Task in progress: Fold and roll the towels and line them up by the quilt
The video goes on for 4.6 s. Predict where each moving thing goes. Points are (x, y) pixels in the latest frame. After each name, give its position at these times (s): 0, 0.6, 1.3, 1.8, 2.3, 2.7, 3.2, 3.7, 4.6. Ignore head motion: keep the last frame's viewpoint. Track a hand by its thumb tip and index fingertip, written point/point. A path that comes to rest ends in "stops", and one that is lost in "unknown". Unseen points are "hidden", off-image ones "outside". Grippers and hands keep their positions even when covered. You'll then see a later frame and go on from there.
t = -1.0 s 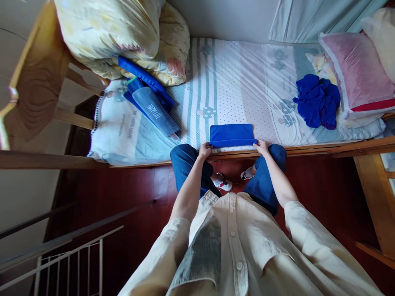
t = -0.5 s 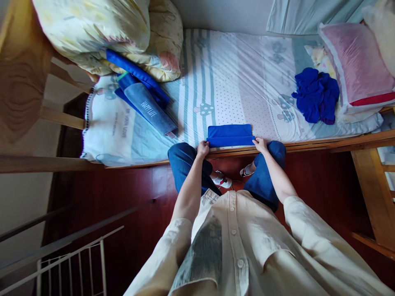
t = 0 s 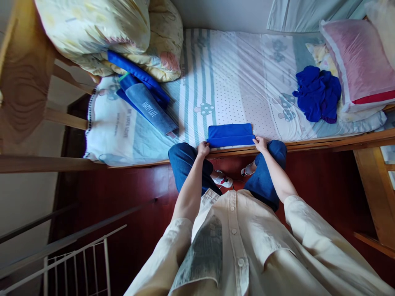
blue towel: (231, 136) (230, 135) (230, 135) (231, 137) (230, 137) (230, 138) (230, 138) (235, 136) (228, 126)
left hand: (208, 144)/(209, 143) (214, 144)/(215, 137) (211, 143)/(217, 136) (209, 146)/(213, 140) (210, 138)/(209, 139) (207, 136)/(208, 140) (207, 134)/(207, 138) (205, 138)/(202, 134) (212, 135)/(205, 129)
right hand: (253, 139)/(252, 140) (250, 139)/(248, 136) (252, 141)/(246, 133) (252, 139)/(249, 136) (250, 133)/(251, 136) (250, 132)/(251, 134) (250, 132)/(251, 136) (229, 132)/(229, 124) (200, 128)/(199, 119)

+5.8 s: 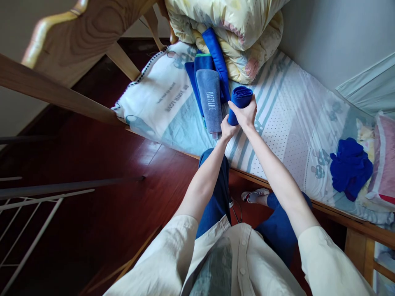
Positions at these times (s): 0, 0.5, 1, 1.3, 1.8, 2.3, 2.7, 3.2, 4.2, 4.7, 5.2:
blue towel with white tag: hidden hidden hidden hidden hidden hidden hidden (353, 175) (310, 210) (306, 215) (312, 224)
left hand: (239, 124)/(234, 117) (240, 124)/(235, 117) (240, 125)/(228, 110) (240, 142)/(243, 127) (245, 165)/(245, 156) (252, 174)/(250, 168) (249, 170)/(247, 165) (247, 170)/(246, 164) (255, 220)/(264, 213) (262, 246)/(271, 244) (263, 243)/(262, 235)
right hand: (228, 100)/(240, 96) (228, 99)/(242, 95) (233, 101)/(252, 92) (261, 158)/(266, 150) (306, 216)/(304, 210) (313, 204)/(312, 199) (325, 185)/(330, 184) (348, 179)/(344, 181) (265, 231)/(259, 232) (280, 213)/(277, 204) (292, 231)/(286, 220)

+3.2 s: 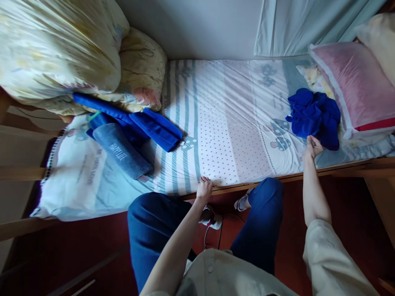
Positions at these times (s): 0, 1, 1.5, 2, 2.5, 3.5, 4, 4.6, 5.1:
blue towel with white tag: (310, 125) (253, 202) (243, 213) (229, 231) outside outside outside outside outside
left hand: (208, 184)/(207, 178) (203, 245)/(212, 232) (197, 283)/(209, 274) (180, 287)/(183, 274) outside unknown
right hand: (308, 133)/(307, 136) (198, 261)/(197, 264) (217, 226)/(225, 213) (203, 256)/(201, 242) outside (240, 228)/(236, 230) (272, 273)/(292, 253) (296, 243)/(319, 240) outside/(344, 263)

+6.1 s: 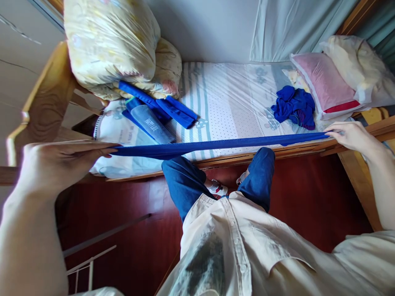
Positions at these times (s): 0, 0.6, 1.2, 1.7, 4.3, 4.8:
blue towel with white tag: (222, 145) (240, 124) (240, 111) (238, 130) (236, 140) (236, 138)
left hand: (111, 146)/(112, 150) (172, 99)/(172, 102) (193, 127)/(198, 126) (196, 152)/(200, 153) (197, 125)/(195, 126) (197, 124)/(194, 125)
right hand: (326, 131)/(321, 134) (310, 102)/(306, 103) (289, 119)/(285, 119) (280, 141)/(277, 141) unknown

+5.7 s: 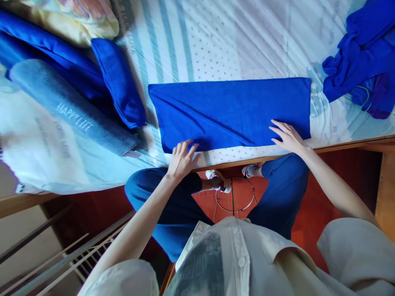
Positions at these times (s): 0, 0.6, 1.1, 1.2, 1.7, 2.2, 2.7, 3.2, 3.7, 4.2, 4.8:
left hand: (197, 151)/(198, 143) (169, 153)/(177, 149) (168, 153)/(176, 151) (170, 155)/(176, 153) (188, 139)/(190, 130) (225, 131)/(220, 122) (225, 133)/(222, 122) (230, 136)/(224, 119) (229, 132)/(224, 119) (228, 131)/(224, 118) (217, 134)/(220, 124)
right hand: (274, 136)/(269, 125) (305, 139)/(299, 133) (306, 138)/(298, 135) (309, 139)/(300, 136) (292, 135)/(291, 133) (224, 133)/(217, 124) (234, 138)/(228, 125) (277, 124)/(281, 109) (304, 123)/(304, 114) (237, 127)/(238, 115) (235, 129)/(235, 116)

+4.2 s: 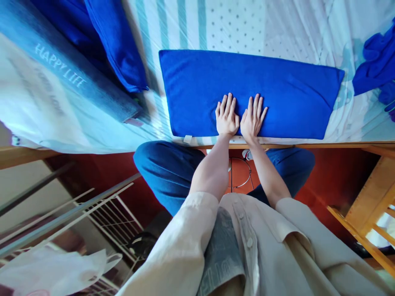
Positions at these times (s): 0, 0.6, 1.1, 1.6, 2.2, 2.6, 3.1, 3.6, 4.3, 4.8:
left hand: (238, 111)/(237, 95) (227, 112)/(231, 101) (198, 109)/(192, 93) (240, 97)/(237, 80) (212, 88)/(205, 72) (224, 104)/(219, 84) (223, 105)/(219, 86) (222, 106)/(217, 87) (180, 122)/(164, 111) (231, 121)/(236, 109)
right hand: (250, 108)/(253, 94) (247, 110)/(249, 95) (246, 109)/(249, 95) (246, 108)/(249, 95) (246, 110)/(248, 95) (245, 110)/(248, 94) (311, 83)/(319, 70) (321, 96)/(330, 80) (320, 134)/(324, 126) (251, 142)/(249, 141)

